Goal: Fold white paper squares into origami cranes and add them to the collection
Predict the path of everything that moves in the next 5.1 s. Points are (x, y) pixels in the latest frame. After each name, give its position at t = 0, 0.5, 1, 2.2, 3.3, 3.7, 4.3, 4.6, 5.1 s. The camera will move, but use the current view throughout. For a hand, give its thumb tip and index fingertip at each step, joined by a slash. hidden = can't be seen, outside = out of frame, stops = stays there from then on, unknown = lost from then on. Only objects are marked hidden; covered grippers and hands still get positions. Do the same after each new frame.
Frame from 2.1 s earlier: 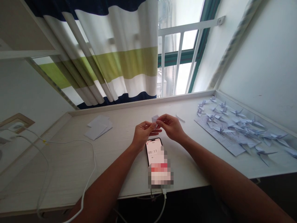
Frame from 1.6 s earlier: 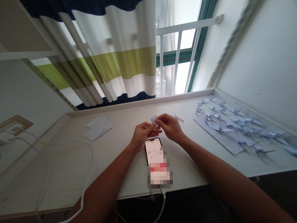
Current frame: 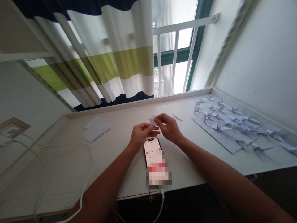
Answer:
right hand: (155, 119)/(156, 121) (154, 118)/(154, 120) (154, 119)/(154, 122) (153, 121)/(153, 123) (152, 121)/(154, 127) (153, 119)/(155, 127) (152, 120)/(153, 127) (151, 121)/(152, 127) (152, 120)/(153, 114)

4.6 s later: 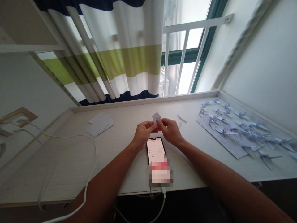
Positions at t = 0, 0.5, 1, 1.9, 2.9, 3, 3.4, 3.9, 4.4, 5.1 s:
folded white paper square: (156, 118) (155, 119) (154, 120) (153, 123) (155, 125) (156, 126) (156, 126) (156, 124) (156, 124) (154, 126)
left hand: (160, 123)/(159, 124) (157, 121)/(158, 125) (157, 123)/(153, 119) (152, 120)/(149, 121) (155, 122)/(155, 120) (155, 122)/(154, 120) (156, 121)/(153, 119) (156, 121)/(154, 118) (155, 121)/(153, 118) (154, 120)/(153, 120)
right hand: (156, 120)/(156, 126) (157, 120)/(158, 114) (155, 122)/(155, 120) (155, 123)/(160, 124) (157, 122)/(156, 121) (157, 122)/(155, 122) (157, 122)/(157, 119) (158, 121)/(157, 122) (156, 123)/(156, 122) (155, 123)/(157, 124)

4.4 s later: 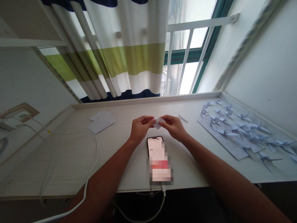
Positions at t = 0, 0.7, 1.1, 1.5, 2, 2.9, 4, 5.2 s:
right hand: (158, 122)/(157, 121) (157, 122)/(158, 123) (158, 121)/(158, 123) (156, 124)/(155, 119) (158, 120)/(158, 121) (155, 131)/(151, 128) (157, 126)/(156, 125) (160, 120)/(160, 123)

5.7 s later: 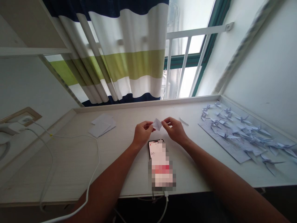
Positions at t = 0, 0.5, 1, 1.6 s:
left hand: (154, 125)/(155, 123) (154, 127)/(155, 125) (154, 130)/(155, 130) (155, 132)/(154, 132)
right hand: (162, 121)/(163, 124) (162, 124)/(163, 127) (160, 128)/(161, 129) (160, 127)/(162, 129)

